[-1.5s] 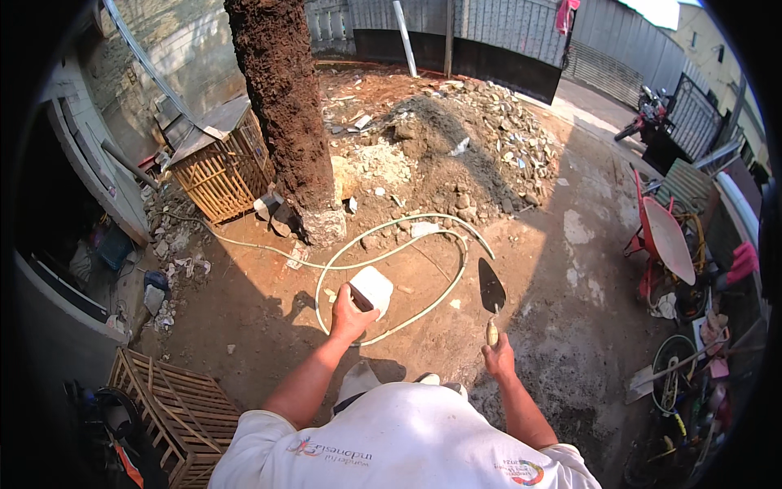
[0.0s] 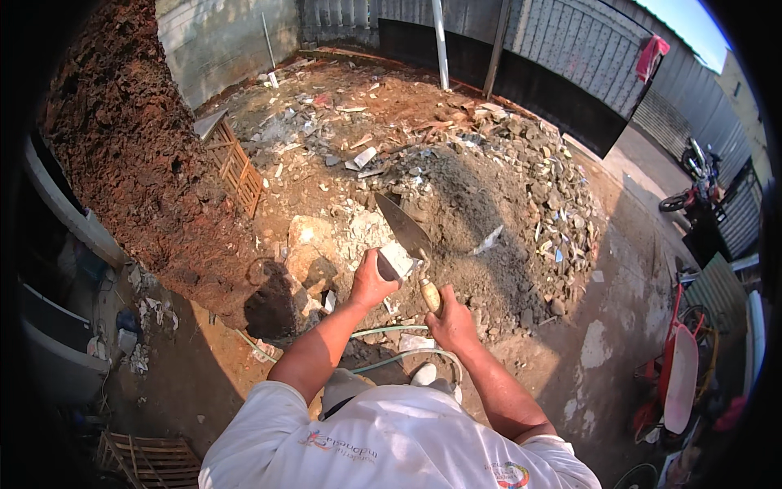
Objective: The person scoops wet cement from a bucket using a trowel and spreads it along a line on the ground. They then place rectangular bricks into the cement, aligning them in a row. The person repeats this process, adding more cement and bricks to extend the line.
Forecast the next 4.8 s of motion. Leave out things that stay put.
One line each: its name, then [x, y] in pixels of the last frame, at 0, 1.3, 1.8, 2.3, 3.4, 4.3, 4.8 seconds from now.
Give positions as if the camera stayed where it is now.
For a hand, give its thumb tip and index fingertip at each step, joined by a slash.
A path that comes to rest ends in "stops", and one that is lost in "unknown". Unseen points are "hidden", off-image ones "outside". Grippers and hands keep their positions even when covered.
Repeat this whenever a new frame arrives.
metal trowel with wooden handle: [409, 241] [405, 215] [431, 205] [426, 212] [438, 208] [564, 147] [514, 150]
white rectangular brick: [395, 262] [393, 239] [407, 224] [411, 229] [413, 222] [399, 225] [404, 232]
left hand: [398, 281]/[382, 253] [392, 256]/[380, 230] [402, 243]/[389, 212] [406, 251]/[396, 219] [414, 235]/[402, 215] [400, 239]/[388, 221] [403, 250]/[393, 224]
right hand: [430, 317]/[440, 298] [412, 283]/[425, 268] [426, 274]/[440, 260] [432, 272]/[446, 258] [434, 275]/[448, 263] [475, 235]/[492, 225] [449, 243]/[466, 230]

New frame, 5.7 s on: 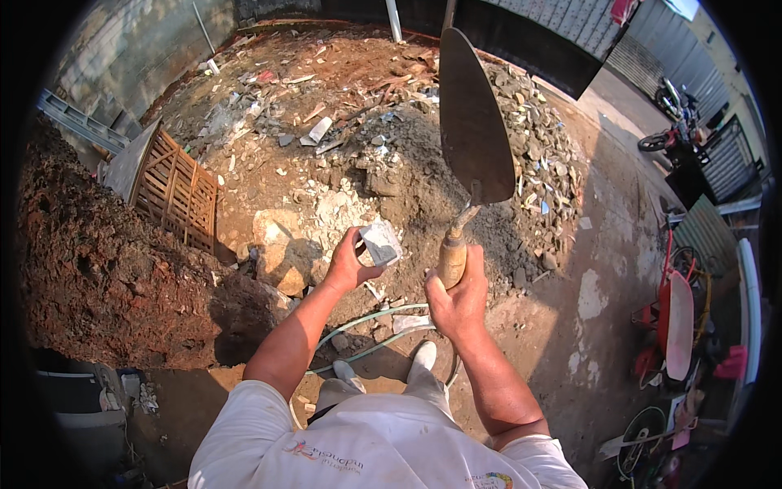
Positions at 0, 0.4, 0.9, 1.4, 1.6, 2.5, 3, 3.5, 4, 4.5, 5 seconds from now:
metal trowel with wooden handle: [474, 149] [490, 157] [613, 208] [433, 221] [403, 229] [449, 201] [451, 234] [410, 240] [474, 191] [538, 244] [393, 236]
white rectangular brick: [380, 244] [381, 249] [380, 249] [395, 251] [384, 254] [379, 263] [382, 262] [377, 263] [369, 252] [372, 246] [380, 247]
left hand: [384, 265]/[370, 232] [386, 273]/[374, 236] [386, 272]/[372, 235] [396, 276]/[383, 238] [393, 275]/[377, 237] [387, 282]/[371, 245] [386, 285]/[371, 247] [382, 281]/[366, 245] [379, 269]/[360, 240] [379, 262]/[360, 235] [384, 269]/[367, 234]
right hand: [435, 275]/[452, 258] [441, 277]/[455, 260] [445, 287]/[462, 268] [426, 304]/[438, 287] [421, 313]/[430, 290] [425, 315]/[438, 297] [418, 321]/[431, 300] [416, 325]/[423, 308] [430, 305]/[441, 287] [416, 305]/[429, 287] [412, 308]/[421, 290]

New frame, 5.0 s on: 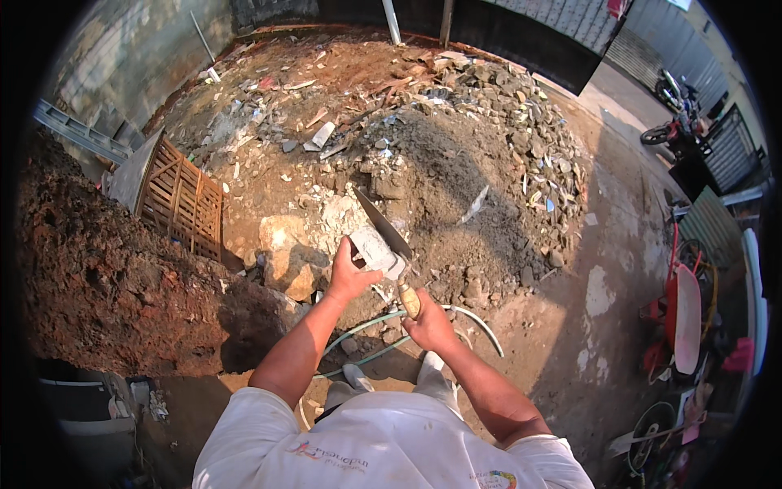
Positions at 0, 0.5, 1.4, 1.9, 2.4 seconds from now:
metal trowel with wooden handle: [390, 241] [395, 215] [409, 226] [437, 225] [438, 207]
white rectangular brick: [378, 252] [371, 263] [379, 262] [390, 288] [378, 290]
left hand: [382, 274]/[365, 240] [380, 281]/[362, 248] [385, 285]/[366, 250] [387, 316]/[384, 294] [355, 282]/[362, 249]
right hand: [413, 311]/[420, 294] [410, 310]/[417, 292] [409, 322]/[417, 303] [411, 277]/[408, 271] [401, 290]/[404, 276]

